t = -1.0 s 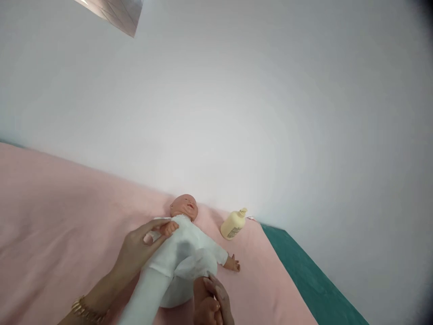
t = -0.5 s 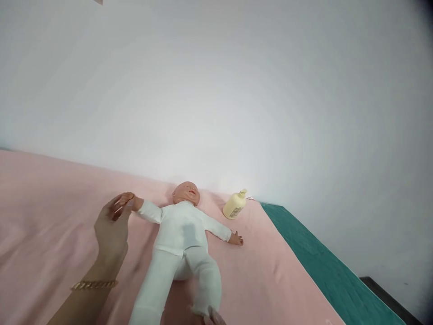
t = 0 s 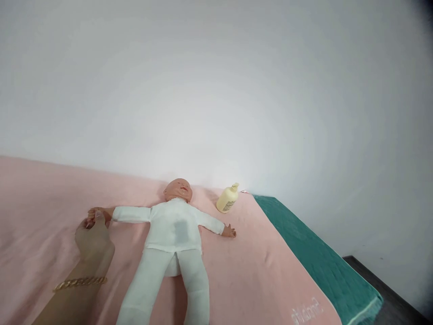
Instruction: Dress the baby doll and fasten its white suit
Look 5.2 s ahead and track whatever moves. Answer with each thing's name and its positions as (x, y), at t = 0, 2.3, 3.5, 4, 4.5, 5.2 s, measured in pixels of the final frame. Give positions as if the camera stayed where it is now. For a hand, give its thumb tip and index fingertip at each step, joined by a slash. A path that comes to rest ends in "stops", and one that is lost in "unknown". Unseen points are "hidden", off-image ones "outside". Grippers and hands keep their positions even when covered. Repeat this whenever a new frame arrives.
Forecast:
left hand: (101, 213)/(102, 214) (105, 205)/(108, 208) (167, 224)/(170, 218) (118, 196)/(115, 194) unknown
right hand: (163, 183)/(168, 183) (157, 186)/(163, 181) (192, 281)/(201, 245) (173, 194)/(172, 187) unknown

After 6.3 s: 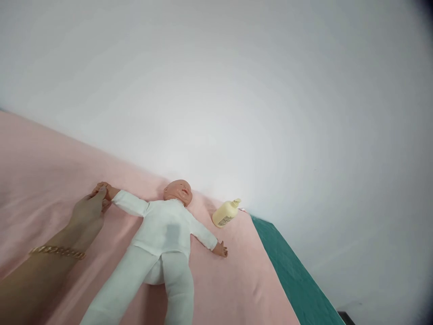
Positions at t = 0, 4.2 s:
left hand: (108, 183)/(115, 193) (127, 183)/(128, 179)

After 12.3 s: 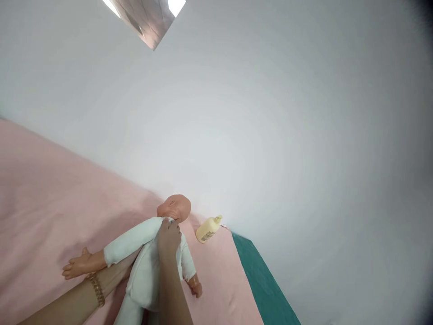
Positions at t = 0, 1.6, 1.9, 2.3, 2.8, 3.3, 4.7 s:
baby doll in white suit: (153, 264) (160, 249) (162, 248) (160, 249) (160, 248) (159, 248) (155, 250)
right hand: (168, 218)/(180, 218) (178, 238)/(176, 227) (174, 275)/(163, 279) (169, 279)/(153, 284) (169, 269)/(159, 266) (169, 266)/(159, 264) (177, 240)/(170, 234)

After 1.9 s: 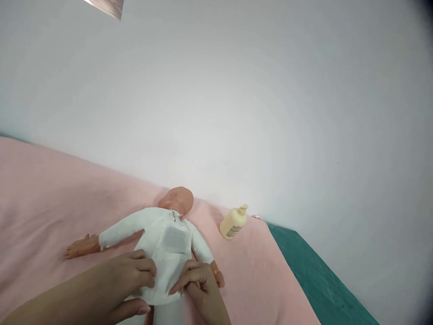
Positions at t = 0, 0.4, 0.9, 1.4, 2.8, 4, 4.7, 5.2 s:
right hand: (184, 291)/(165, 299) (178, 296)/(153, 306) (180, 280)/(163, 279) (179, 276)/(162, 276) (185, 242)/(176, 235) (177, 232)/(169, 231) (174, 231)/(169, 227) (177, 232)/(170, 231)

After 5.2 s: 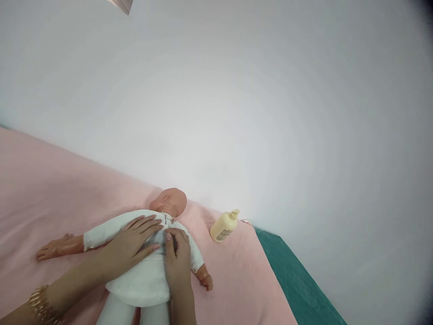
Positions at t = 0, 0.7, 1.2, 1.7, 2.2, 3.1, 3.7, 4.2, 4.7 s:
left hand: (156, 243)/(164, 225) (156, 243)/(165, 226) (162, 272)/(153, 287) unknown
right hand: (171, 234)/(163, 233) (174, 233)/(165, 235) (168, 284)/(160, 303) (165, 289)/(165, 305) (160, 273)/(161, 294) (167, 264)/(156, 274) (166, 260)/(161, 274) (166, 259)/(165, 272) (165, 258)/(166, 271)

